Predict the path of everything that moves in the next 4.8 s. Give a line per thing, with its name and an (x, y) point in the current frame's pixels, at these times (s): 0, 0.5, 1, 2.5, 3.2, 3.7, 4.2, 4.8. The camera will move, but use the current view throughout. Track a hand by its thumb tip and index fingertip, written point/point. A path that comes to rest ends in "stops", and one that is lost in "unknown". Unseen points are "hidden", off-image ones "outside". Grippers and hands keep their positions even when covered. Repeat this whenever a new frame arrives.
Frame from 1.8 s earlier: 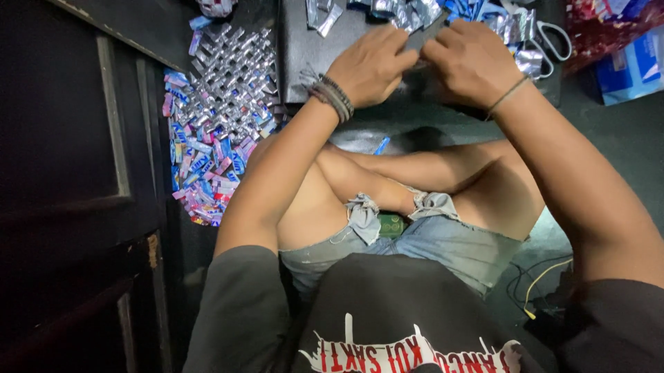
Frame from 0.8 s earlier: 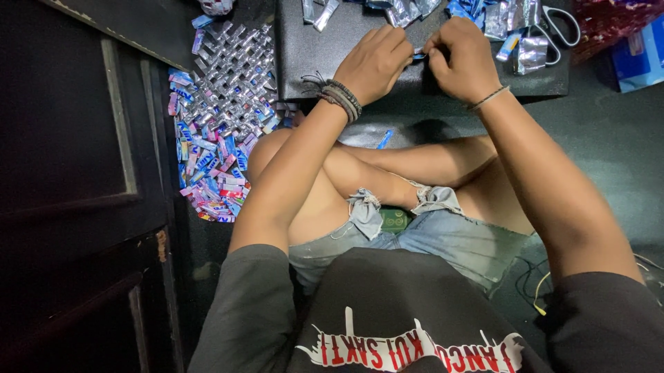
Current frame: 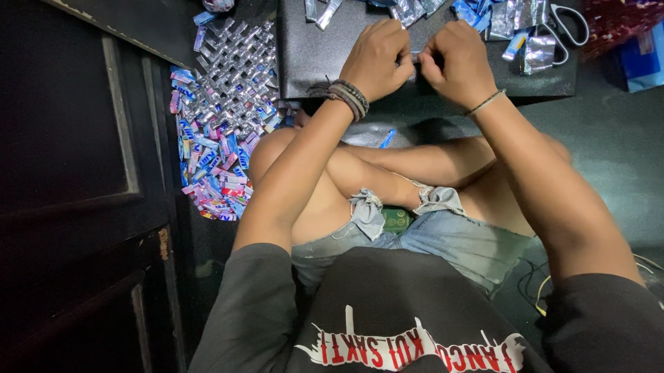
silver foil wrapper strip: (416, 56) (418, 56) (415, 54) (404, 48) (407, 59) (409, 41) (397, 30) (391, 29)
left hand: (403, 54)/(397, 57) (405, 58)/(404, 53) (404, 57)/(402, 51) (403, 54)/(407, 46) (396, 59)/(388, 60) (397, 42)/(395, 42) (390, 33)/(394, 29) (381, 29)/(387, 24)
right hand: (425, 55)/(434, 60) (431, 52)/(435, 49) (422, 52)/(425, 54) (410, 45)/(415, 43) (417, 60)/(421, 59) (417, 33)/(425, 33) (406, 39)/(407, 27) (398, 33)/(398, 23)

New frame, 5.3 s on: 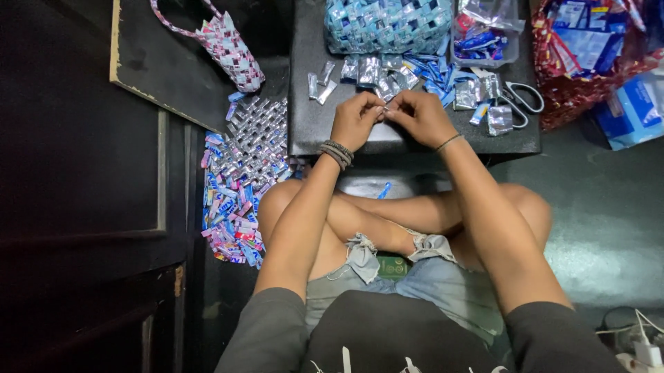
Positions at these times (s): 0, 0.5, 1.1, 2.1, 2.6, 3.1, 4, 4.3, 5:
right hand: (389, 114)/(392, 110) (390, 123)/(394, 111) (390, 116)/(391, 113) (397, 101)/(400, 89) (388, 106)/(388, 99) (386, 111)/(385, 97) (386, 113)/(386, 98) (390, 107)/(387, 99) (385, 106)/(394, 97)

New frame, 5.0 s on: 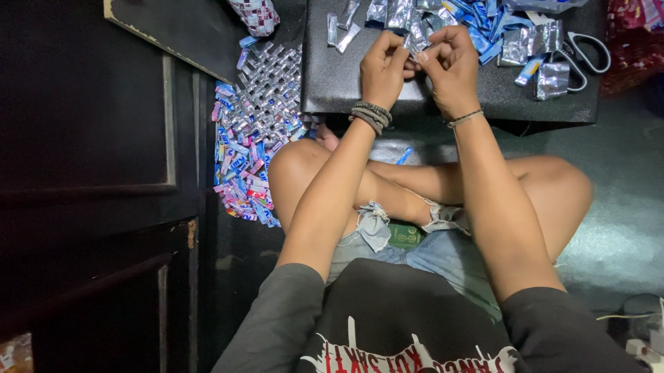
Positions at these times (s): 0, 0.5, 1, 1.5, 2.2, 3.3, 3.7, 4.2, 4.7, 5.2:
silver foil wrapper strip: (415, 52) (423, 58) (421, 42) (424, 49) (429, 52) (423, 64) (420, 71) (421, 78) (431, 67) (433, 73)
left hand: (406, 46)/(407, 53) (417, 53)/(413, 63) (409, 44)/(410, 54) (421, 57)/(421, 40) (419, 58)/(419, 49) (412, 64)/(416, 64) (415, 75)/(414, 73) (414, 80)/(413, 80) (424, 74)/(425, 68) (429, 75)/(419, 76)
right hand: (419, 52)/(431, 40) (433, 52)/(443, 39) (440, 40)/(443, 23) (430, 48)/(427, 37) (428, 54)/(423, 48) (420, 64)/(423, 62) (420, 72)/(424, 71) (419, 84)/(425, 80) (425, 74)/(428, 62) (433, 77)/(435, 70)

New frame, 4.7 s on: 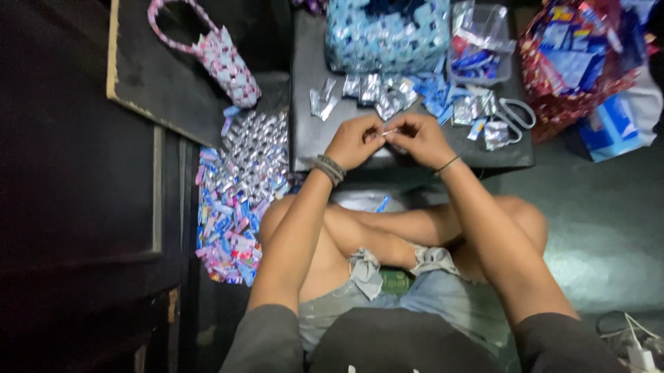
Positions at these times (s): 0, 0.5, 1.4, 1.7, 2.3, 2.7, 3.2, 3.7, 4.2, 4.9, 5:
silver foil wrapper strip: (387, 133) (388, 137) (384, 134) (391, 132) (388, 126) (384, 130) (389, 125) (389, 122) (388, 119) (387, 124) (385, 125)
left hand: (382, 138)/(382, 134) (386, 139)/(378, 140) (377, 136)/(382, 131) (379, 131)/(385, 130) (377, 129)/(380, 134) (372, 122)/(376, 139) (381, 127)/(378, 136) (381, 127)/(385, 129) (378, 126)/(381, 121) (392, 135)/(387, 122) (385, 131)/(382, 123)
right hand: (382, 138)/(383, 128) (389, 140)/(390, 134) (393, 131)/(394, 131) (395, 129)/(398, 125) (399, 124)/(391, 120) (391, 122)/(393, 130) (396, 119)/(398, 131) (397, 112)/(393, 114) (395, 118)/(394, 114) (389, 118)/(394, 122) (391, 118)/(398, 122)

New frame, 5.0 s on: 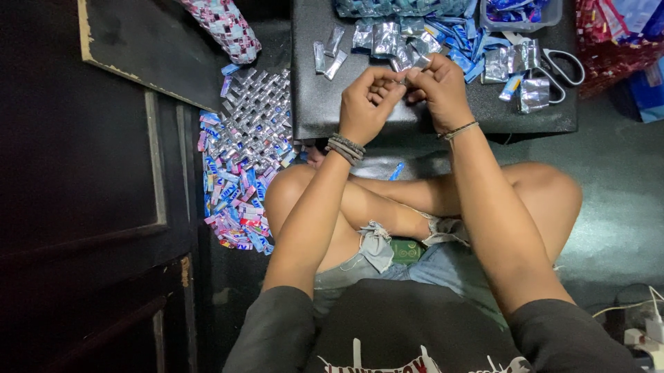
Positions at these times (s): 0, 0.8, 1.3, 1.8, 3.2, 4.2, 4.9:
silver foil wrapper strip: (402, 81) (397, 75) (393, 72) (392, 73) (337, 55) (321, 53) (321, 53)
silver foil wrapper piece: (408, 58) (408, 58) (408, 58) (408, 58) (408, 58) (401, 82) (398, 84)
left hand: (401, 89)/(398, 79) (397, 77)/(391, 77) (382, 68)/(382, 68) (385, 71)/(382, 73) (331, 51)/(329, 68) (387, 90)/(382, 79) (400, 82)/(395, 71)
right hand: (409, 71)/(417, 76) (405, 72)/(409, 78) (406, 56)/(403, 66) (399, 63)/(400, 73) (457, 60)/(451, 80) (395, 96)/(400, 86) (414, 72)/(421, 77)

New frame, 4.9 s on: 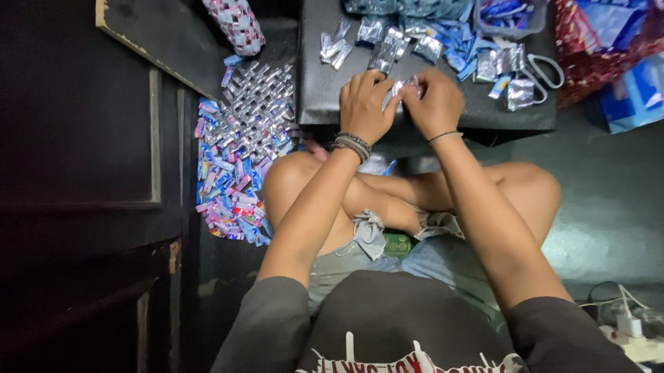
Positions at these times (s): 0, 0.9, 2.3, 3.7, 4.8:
silver foil wrapper piece: (402, 91) (406, 82) (421, 107) (420, 101) (415, 104)
left hand: (398, 94)/(394, 83) (395, 76)/(396, 76) (403, 88)/(400, 94) (405, 97)/(394, 91) (400, 97)/(392, 97)

